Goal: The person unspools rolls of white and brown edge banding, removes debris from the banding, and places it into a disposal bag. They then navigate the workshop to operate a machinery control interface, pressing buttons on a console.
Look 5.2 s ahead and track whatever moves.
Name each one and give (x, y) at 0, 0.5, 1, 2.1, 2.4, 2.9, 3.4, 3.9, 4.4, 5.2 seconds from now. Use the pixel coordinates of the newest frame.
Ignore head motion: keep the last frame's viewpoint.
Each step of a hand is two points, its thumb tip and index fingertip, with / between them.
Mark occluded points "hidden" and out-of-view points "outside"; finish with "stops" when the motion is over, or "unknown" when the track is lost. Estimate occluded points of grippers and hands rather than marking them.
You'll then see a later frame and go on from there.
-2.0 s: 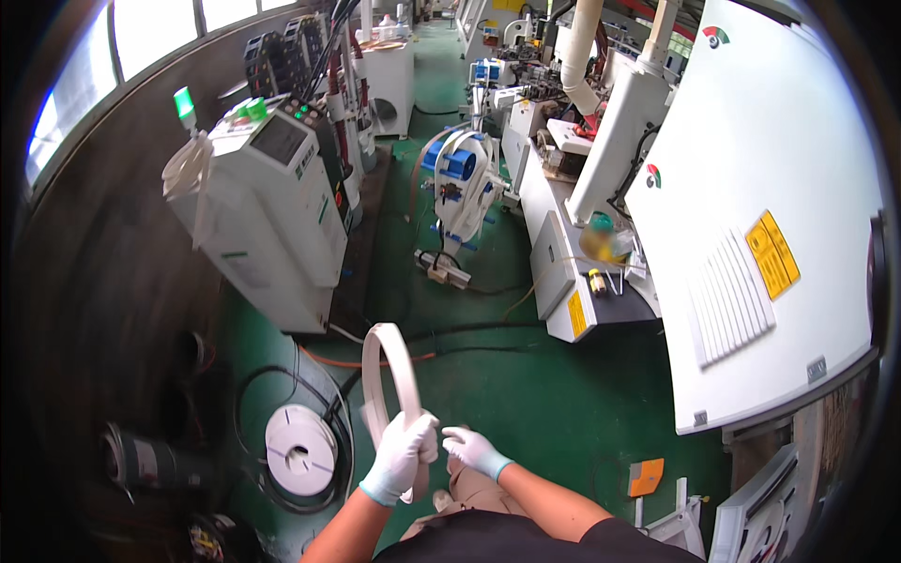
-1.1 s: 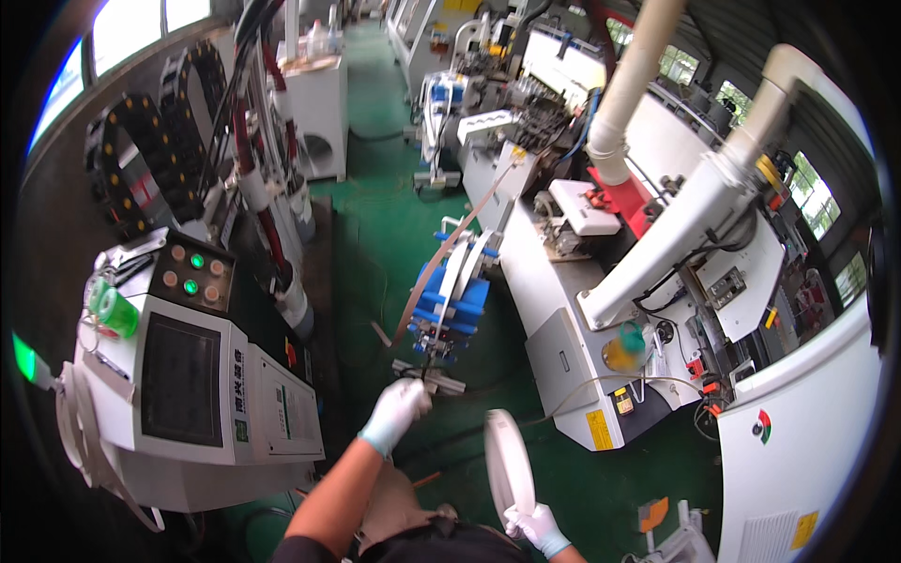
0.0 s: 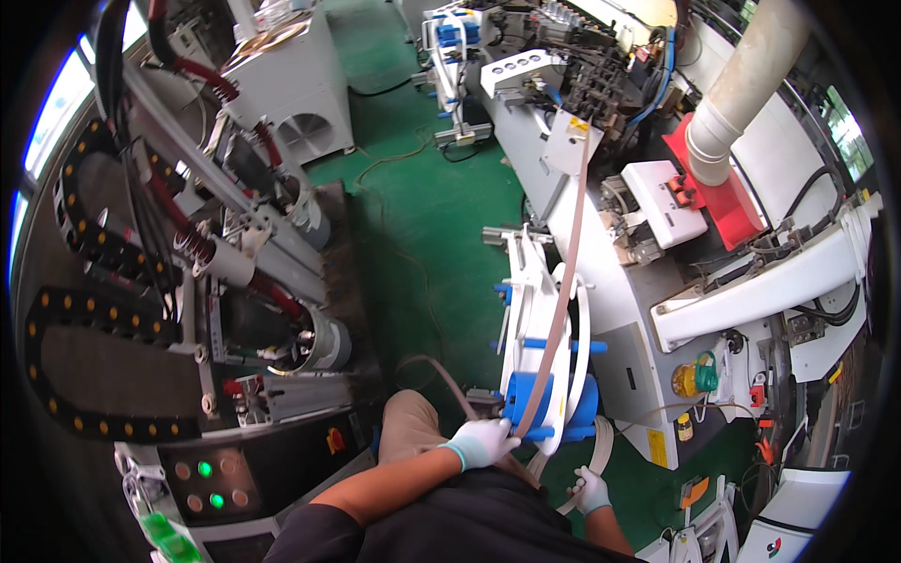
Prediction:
white edge banding coil: (597, 457) (607, 465) hidden hidden (461, 480) (453, 491) (474, 496) (457, 490) (461, 513) (605, 509)
brown edge banding strip: (553, 345) (577, 309) (577, 309) (535, 263) (490, 228) (403, 269) (365, 218) (479, 262) stops
left hand: (518, 442)/(504, 433) (502, 286)/(503, 289) (556, 130)/(560, 129) (576, 171)/(575, 181) (475, 245)/(466, 247) (274, 196)/(272, 193) (324, 70)/(325, 68) (417, 320)/(421, 317) (444, 229)/(444, 231) (641, 425)/(648, 439)
right hand: (585, 469)/(578, 475) (578, 473)/(578, 470) (608, 412)/(610, 422) (548, 439)/(556, 452) (459, 518)/(459, 522) (457, 513)/(458, 517) (473, 524)/(476, 527) (459, 518)/(460, 521) (455, 516)/(453, 516) outside

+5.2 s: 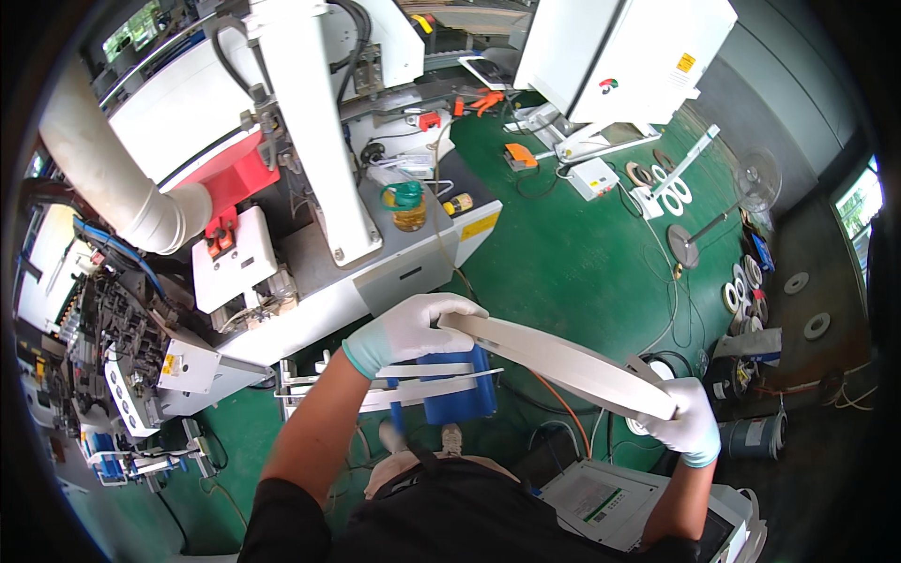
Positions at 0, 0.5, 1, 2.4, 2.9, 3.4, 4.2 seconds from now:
white edge banding coil: (560, 363) (552, 318) (588, 322) (627, 285) (616, 325) (611, 352) (604, 352)
left hand: (466, 341)/(480, 321) (458, 298)/(471, 257) (508, 287)/(517, 247) (513, 291)/(512, 261) (543, 284)/(553, 260) (552, 326)/(553, 298) (549, 315)/(562, 271)
right hand: (641, 424)/(655, 418) (667, 376)/(665, 359) (677, 376)/(676, 359) (691, 383)/(691, 377) (653, 381)/(652, 375) (660, 401)/(665, 398) (659, 402)/(664, 393)

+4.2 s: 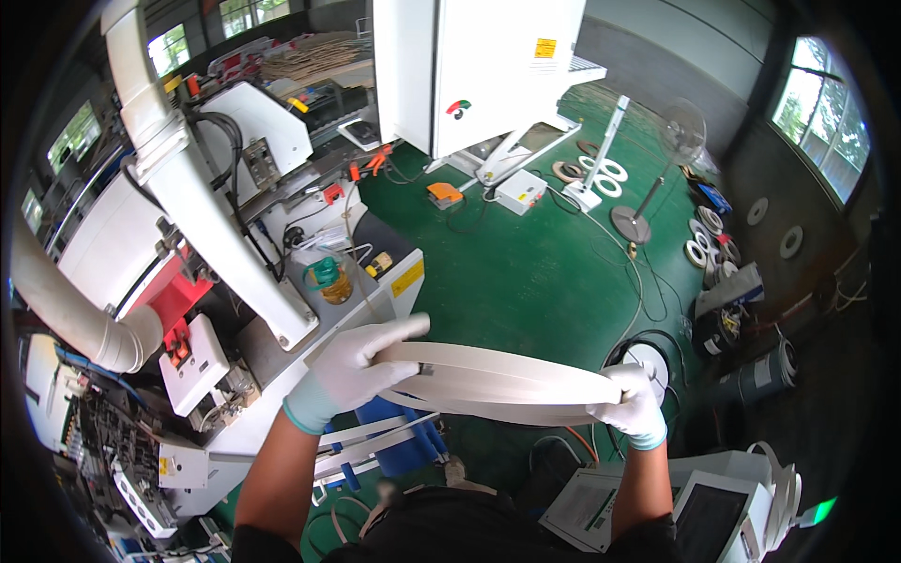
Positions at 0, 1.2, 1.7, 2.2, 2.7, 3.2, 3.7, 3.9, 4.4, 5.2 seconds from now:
white edge banding coil: (496, 383) (504, 390) (513, 383) (496, 391) (507, 390) (555, 382) (592, 324) (575, 335) (571, 345) (524, 382)
left hand: (414, 365)/(420, 320) (428, 379)/(427, 381) (436, 387)/(425, 369) (435, 382)/(436, 372) (424, 363)/(444, 329) (427, 352)/(445, 324) (508, 409)/(497, 409) (504, 454)/(494, 453) (466, 474)/(461, 475) (219, 392)/(220, 390)
right hand: (590, 411)/(595, 401) (573, 407)/(566, 385) (570, 397)/(567, 378) (582, 380)/(581, 402) (557, 400)/(555, 391) (565, 352)/(565, 362) (632, 318)/(635, 311) (545, 426)/(541, 427) (488, 483)/(479, 472) (623, 370)/(623, 361)

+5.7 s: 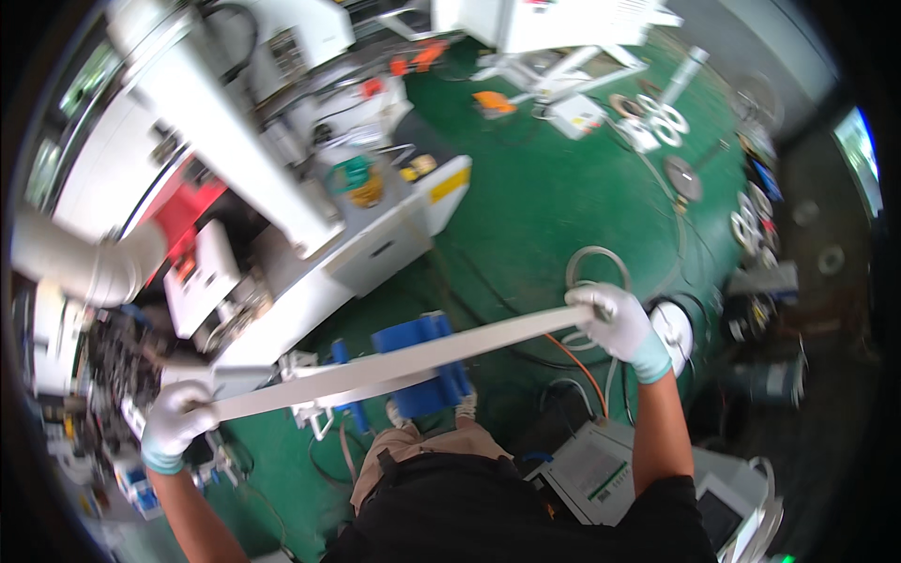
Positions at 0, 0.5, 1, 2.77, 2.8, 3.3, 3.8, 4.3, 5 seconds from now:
white edge banding coil: (465, 346) (285, 450) (209, 429) (212, 393) (208, 390) (214, 389) (194, 396) (191, 392) (198, 398)
left hand: (217, 417)/(208, 417) (258, 454)/(255, 449) (191, 431)/(188, 419) (177, 417)/(185, 413) (177, 415)/(185, 412) (187, 409)/(198, 411) (163, 398)/(172, 398) (205, 397)/(215, 398) (123, 380)/(119, 369)
right hand: (584, 321)/(574, 298) (309, 456)/(316, 451) (236, 444)/(245, 440) (193, 396)/(197, 392) (189, 396)/(193, 392) (210, 405)/(216, 401) (193, 400)/(193, 382) (190, 396)/(194, 388) (194, 398)/(197, 396)

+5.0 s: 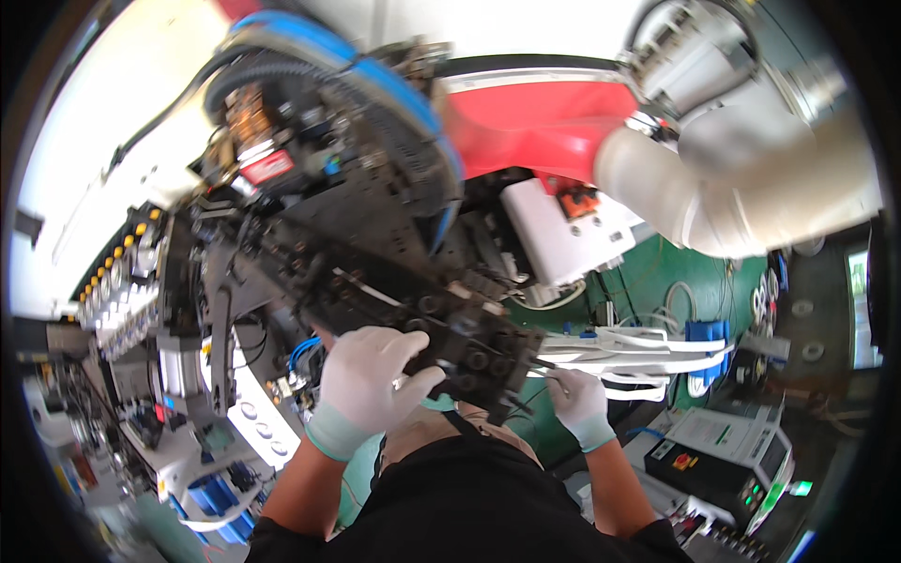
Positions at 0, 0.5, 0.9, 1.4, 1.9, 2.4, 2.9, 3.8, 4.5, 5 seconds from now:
white edge banding coil: (591, 380) (598, 395) (596, 397) (602, 397) (601, 396) (600, 395) (600, 395) (605, 383) (624, 368) (633, 369)
left hand: (426, 370)/(421, 345) (446, 327)/(421, 330) (430, 317)/(404, 330) (434, 317)/(406, 331) (445, 326)/(424, 332) (443, 329)/(425, 327) (402, 326)/(394, 320) (329, 375)/(340, 372) (410, 346)/(421, 345) (436, 359)/(448, 364)
right hand: (552, 380)/(551, 377) (530, 387)/(539, 388) (533, 395)/(532, 387) (540, 392)/(543, 386) (527, 393)/(537, 383) (531, 391)/(530, 380) (527, 389)/(526, 380) (539, 374)/(539, 368) (551, 374)/(554, 368) (557, 372)/(557, 371)

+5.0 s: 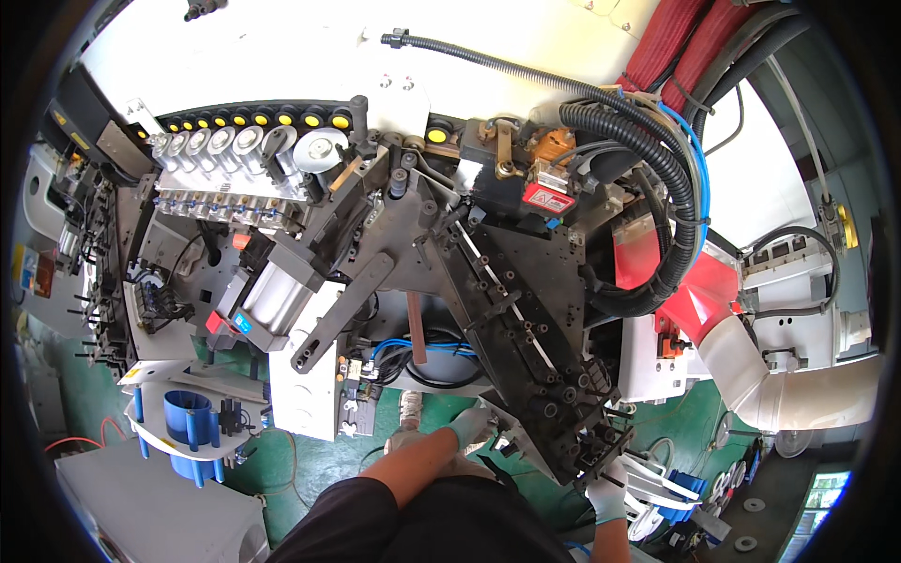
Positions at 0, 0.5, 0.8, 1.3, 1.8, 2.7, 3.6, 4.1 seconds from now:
white edge banding coil: (641, 486) (636, 491) (631, 488) (596, 457) (596, 488) stops
brown edge banding strip: hidden hidden hidden hidden hidden hidden (391, 499) (404, 519)
left hand: (490, 411)/(497, 419) (484, 413)/(493, 426) (491, 409)/(497, 422) (493, 409)/(497, 424) (458, 429)/(452, 437) (534, 503)/(527, 500) (447, 440)/(444, 432) (454, 447)/(451, 440)
right hand: (594, 465)/(593, 464) (603, 487)/(607, 479) (602, 490)/(607, 483) (599, 482)/(611, 467) (573, 524)/(598, 515) (442, 545)/(433, 540) (415, 473)/(408, 473) (403, 504)/(398, 502)

